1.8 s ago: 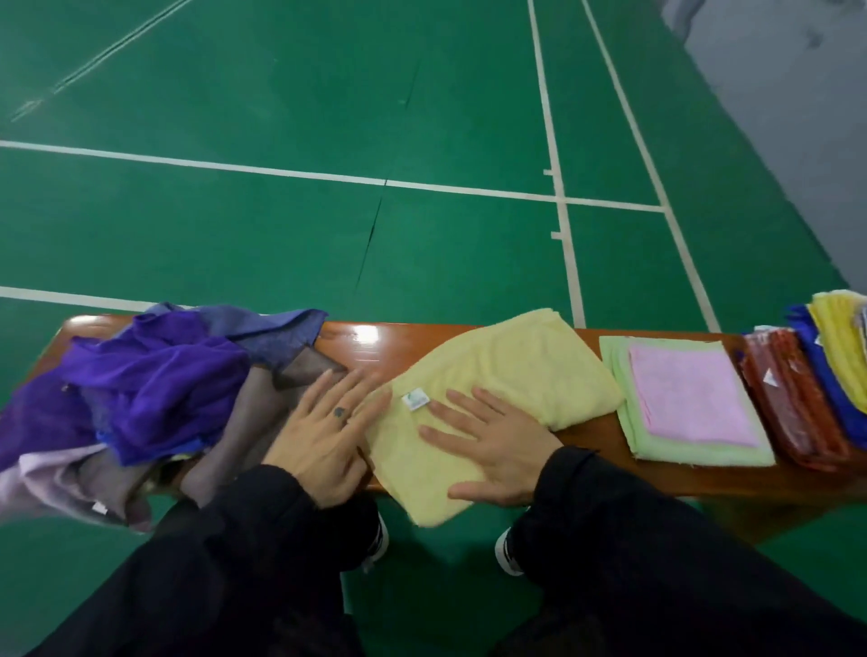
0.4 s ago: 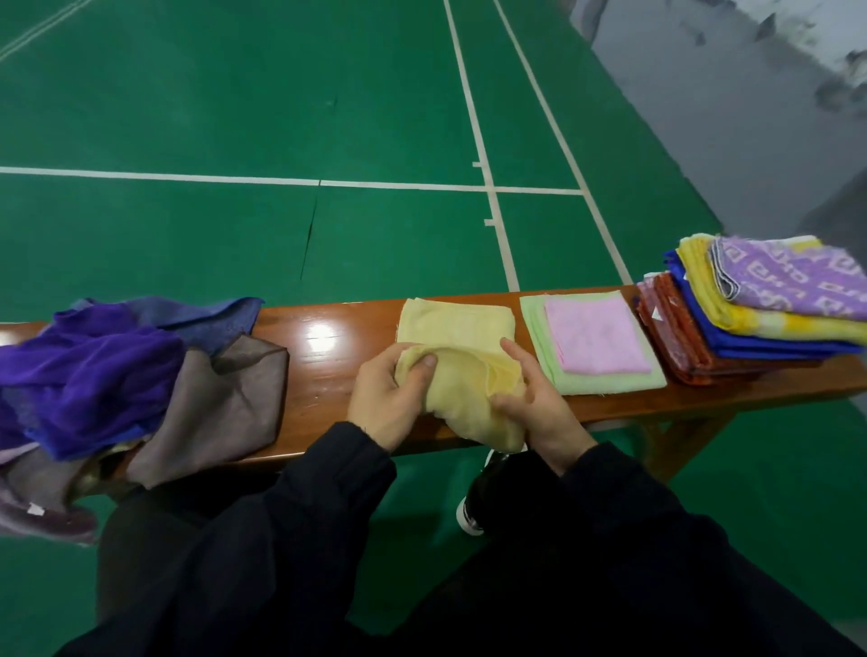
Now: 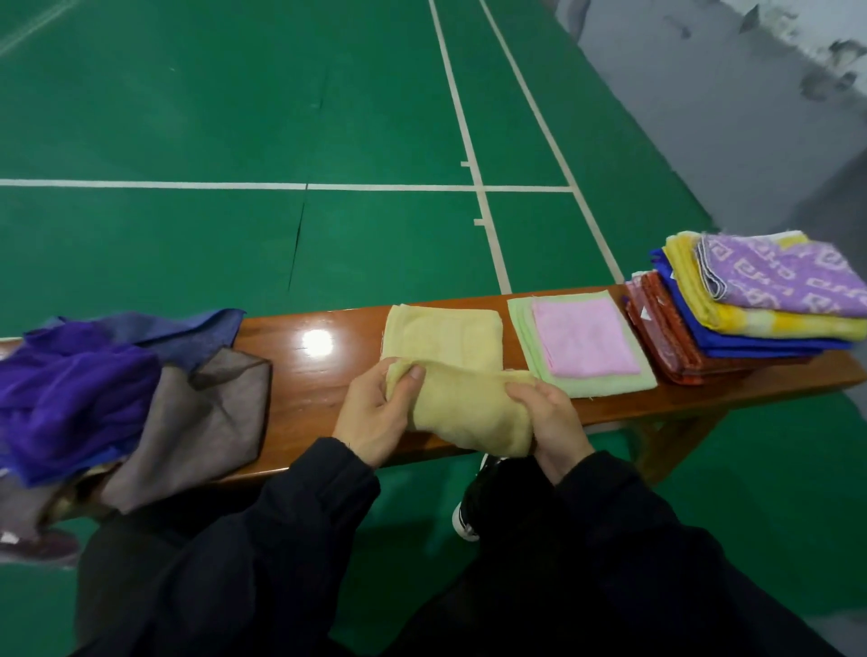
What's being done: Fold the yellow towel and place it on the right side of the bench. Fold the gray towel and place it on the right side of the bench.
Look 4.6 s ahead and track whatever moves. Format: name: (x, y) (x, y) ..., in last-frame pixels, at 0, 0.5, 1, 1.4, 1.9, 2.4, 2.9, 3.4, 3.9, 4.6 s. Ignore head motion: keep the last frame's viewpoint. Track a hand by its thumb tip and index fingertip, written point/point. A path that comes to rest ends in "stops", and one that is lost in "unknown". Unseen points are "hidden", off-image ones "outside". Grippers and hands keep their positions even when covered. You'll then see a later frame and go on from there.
pale yellow towel: (454, 382) (450, 359) (445, 360) (457, 359) (575, 337) (577, 321) (589, 334) stops
gray-brown towel: (196, 427) (196, 427) (196, 427) (196, 427) (196, 427) (196, 427) (196, 427) (235, 406) (334, 386) (378, 358)
left hand: (418, 368)/(420, 385) (415, 296)/(407, 317) (415, 346)/(383, 342) (422, 336)/(405, 324) (572, 340)/(545, 303) (546, 334)/(523, 312) (389, 355)/(394, 353) (205, 435)/(179, 405) (296, 386)/(269, 394) (305, 330)/(285, 348)
right hand: (507, 383)/(493, 387) (493, 304)/(500, 321) (474, 349)/(510, 329) (495, 342)/(513, 325) (620, 320)/(634, 284) (569, 342)/(565, 331) (408, 340)/(405, 347) (293, 409)/(288, 415) (338, 381)/(322, 347) (403, 369)/(420, 356)

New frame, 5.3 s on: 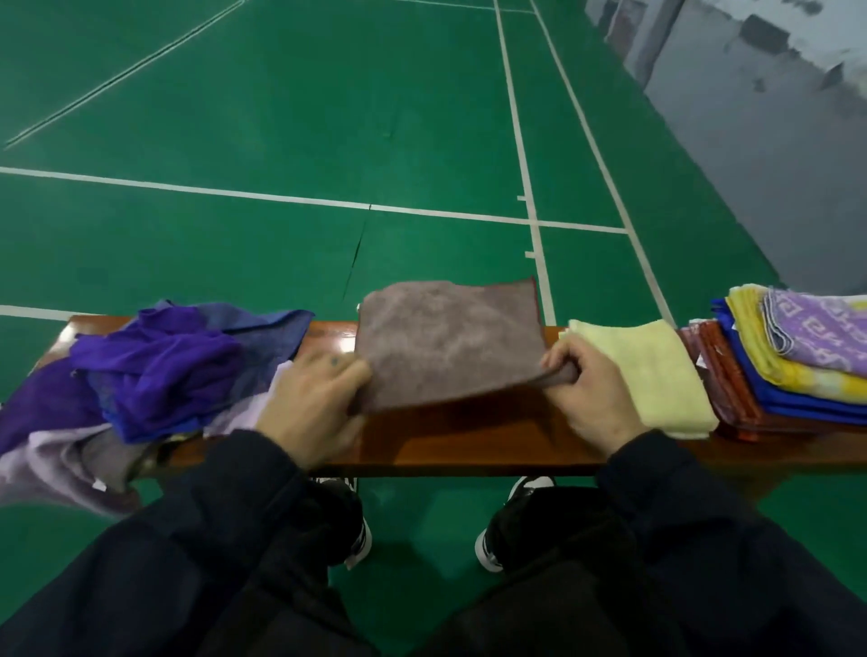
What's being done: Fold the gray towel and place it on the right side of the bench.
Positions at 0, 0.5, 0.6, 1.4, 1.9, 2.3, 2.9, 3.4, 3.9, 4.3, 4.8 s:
gray-brown towel: (450, 341) (436, 385) (441, 381) (437, 378) (431, 392) (434, 384) (436, 388) (427, 385) (426, 385) (529, 377) (606, 365)
left hand: (361, 408)/(358, 393) (365, 411)/(364, 411) (363, 373)/(363, 372) (368, 348)/(358, 327) (392, 498)/(400, 444) (411, 474)/(419, 453) (408, 398)/(414, 415) (401, 357)/(387, 370) (406, 389)/(385, 357) (521, 367)/(493, 362) (618, 387)/(601, 354)
right hand: (530, 380)/(545, 373) (531, 387)/(525, 382) (528, 359)/(527, 360) (506, 340)/(523, 323) (439, 425)/(432, 417) (419, 508)/(425, 436) (471, 384)/(469, 381) (453, 345)/(461, 362) (445, 353)/(454, 354) (572, 337)/(582, 311) (640, 371)/(638, 348)

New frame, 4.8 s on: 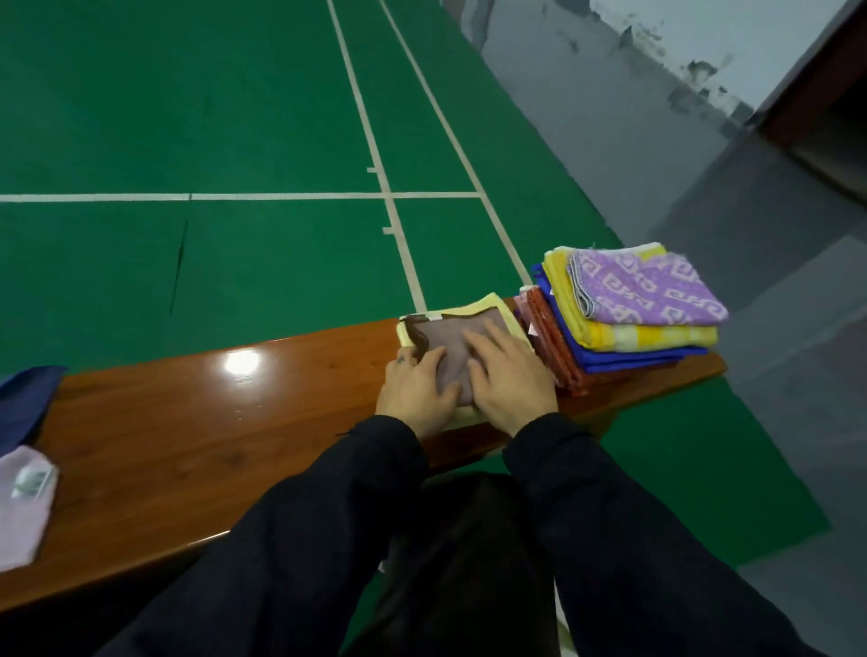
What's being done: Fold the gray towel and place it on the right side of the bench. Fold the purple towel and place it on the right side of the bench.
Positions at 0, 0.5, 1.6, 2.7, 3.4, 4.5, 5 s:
bright purple towel: outside outside outside (180, 462) (188, 484) (149, 382) (211, 478)
left hand: (456, 378)/(438, 344) (392, 363)/(398, 361) outside (114, 390)/(166, 391) (199, 419)/(214, 405) outside (66, 586)/(55, 572)
right hand: (475, 356)/(471, 331) (403, 365)/(402, 367) outside/(67, 544) (154, 351)/(132, 348) (228, 326)/(215, 344) (392, 329)/(386, 308) (390, 436)/(378, 440)

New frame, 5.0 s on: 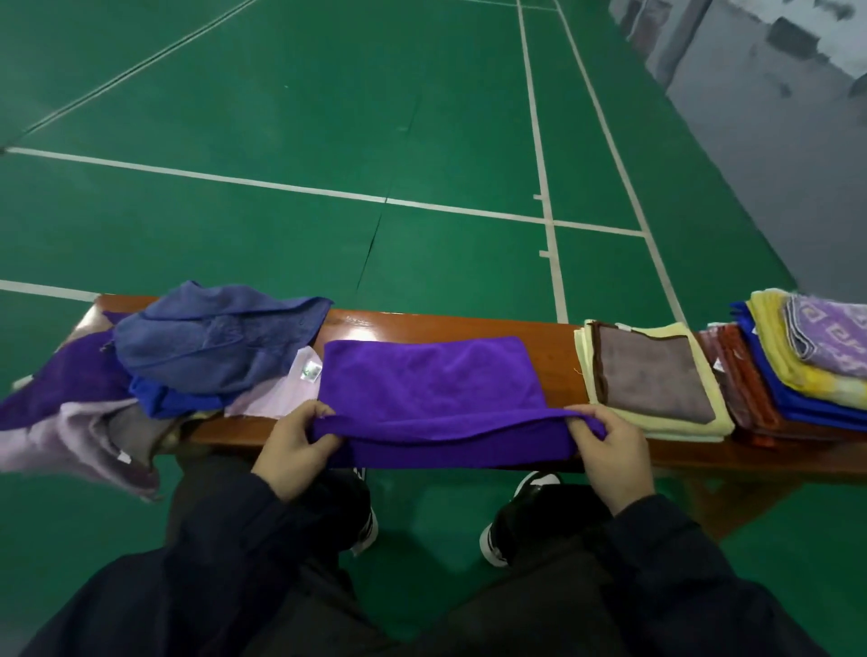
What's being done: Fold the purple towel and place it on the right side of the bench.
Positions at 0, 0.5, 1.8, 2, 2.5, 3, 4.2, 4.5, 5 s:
bright purple towel: (436, 400) (430, 382) (467, 379) (480, 390) (498, 387) (507, 394) (607, 345) (647, 360) (654, 368)
left hand: (347, 436)/(338, 426) (323, 351)/(322, 357) (399, 457)/(415, 432) (425, 485)/(435, 443) (446, 425)/(447, 411) (474, 347)/(480, 356) (570, 328)/(581, 305) (635, 380)/(612, 344) (542, 306)/(561, 347)
right hand: (571, 415)/(561, 414) (538, 328)/(541, 333) (427, 481)/(412, 405) (453, 453)/(433, 428) (464, 427)/(465, 415) (542, 360)/(539, 376) (648, 325)/(680, 296) (672, 352)/(687, 324) (571, 334)/(568, 346)

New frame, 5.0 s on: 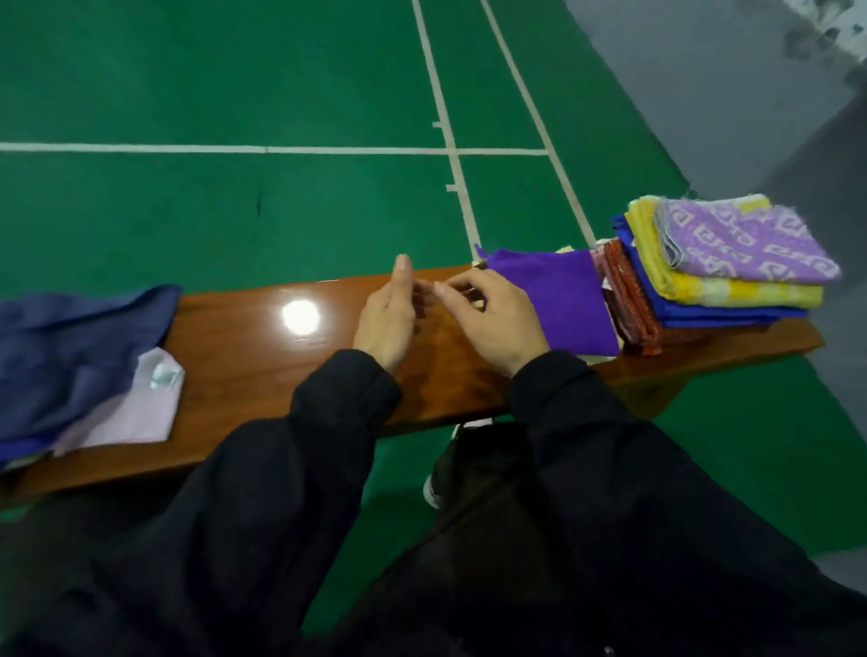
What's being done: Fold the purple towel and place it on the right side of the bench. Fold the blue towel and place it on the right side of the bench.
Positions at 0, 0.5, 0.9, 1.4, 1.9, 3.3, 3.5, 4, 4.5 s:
slate blue towel: (74, 352) (74, 352) (65, 340) (256, 316) (309, 322) (355, 342) (354, 345) (350, 343) (361, 352)
left hand: (403, 256)/(437, 297) (77, 392)/(104, 403) (8, 387)/(4, 397) (126, 246)/(122, 275) (116, 254)/(130, 243) (223, 320)/(231, 322) (231, 318)/(227, 328) (238, 332)/(208, 312) (308, 494)/(301, 440)
right hand: (439, 283)/(445, 295) (161, 348)/(209, 414) (137, 393)/(168, 419) (173, 324)/(199, 220) (339, 320)/(362, 308) (409, 284)/(412, 295) (407, 284)/(421, 302) (398, 271)/(429, 257) (301, 464)/(278, 394)

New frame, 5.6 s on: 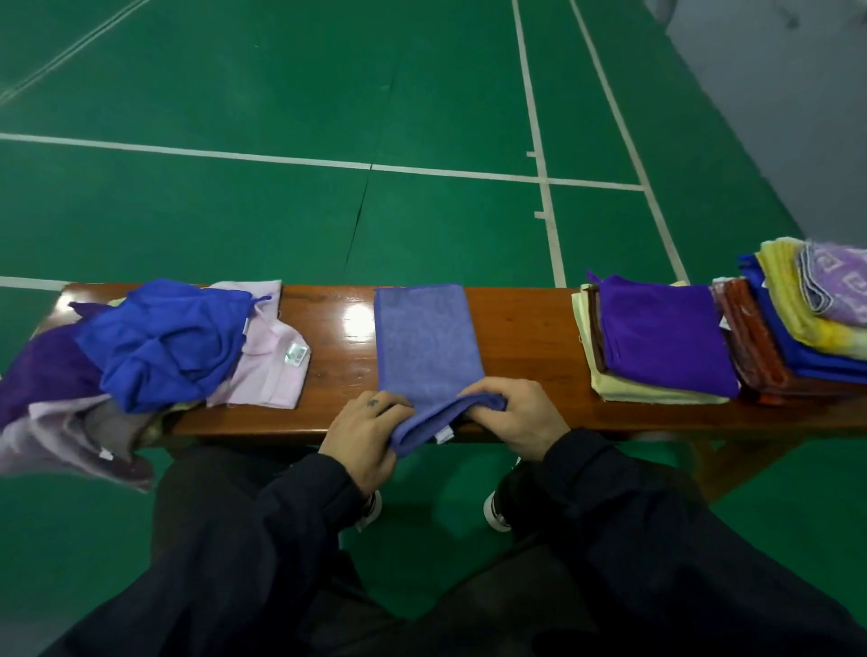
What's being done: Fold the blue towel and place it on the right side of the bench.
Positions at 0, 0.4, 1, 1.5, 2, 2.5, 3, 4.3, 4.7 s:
slate blue towel: (431, 359) (432, 343) (434, 336) (466, 331) (713, 304) (737, 315) (705, 337) stops
royal blue towel: (165, 343) (165, 343) (165, 343) (165, 343) (165, 343) (165, 343) (165, 343) (403, 320) (438, 217)
left hand: (403, 429)/(415, 414) (406, 346)/(404, 360) (418, 336)/(382, 339) (426, 335)/(404, 313) (644, 307)/(635, 276) (617, 319)/(615, 303) (435, 321)/(437, 319) (323, 234)/(338, 258) (304, 111)/(329, 134)
right hand: (467, 403)/(461, 401) (466, 338)/(471, 362) (465, 338)/(487, 332) (491, 325)/(517, 298) (726, 306)/(751, 279) (642, 332)/(636, 328) (455, 322)/(450, 328) (501, 243)/(488, 237) (592, 164)/(581, 151)

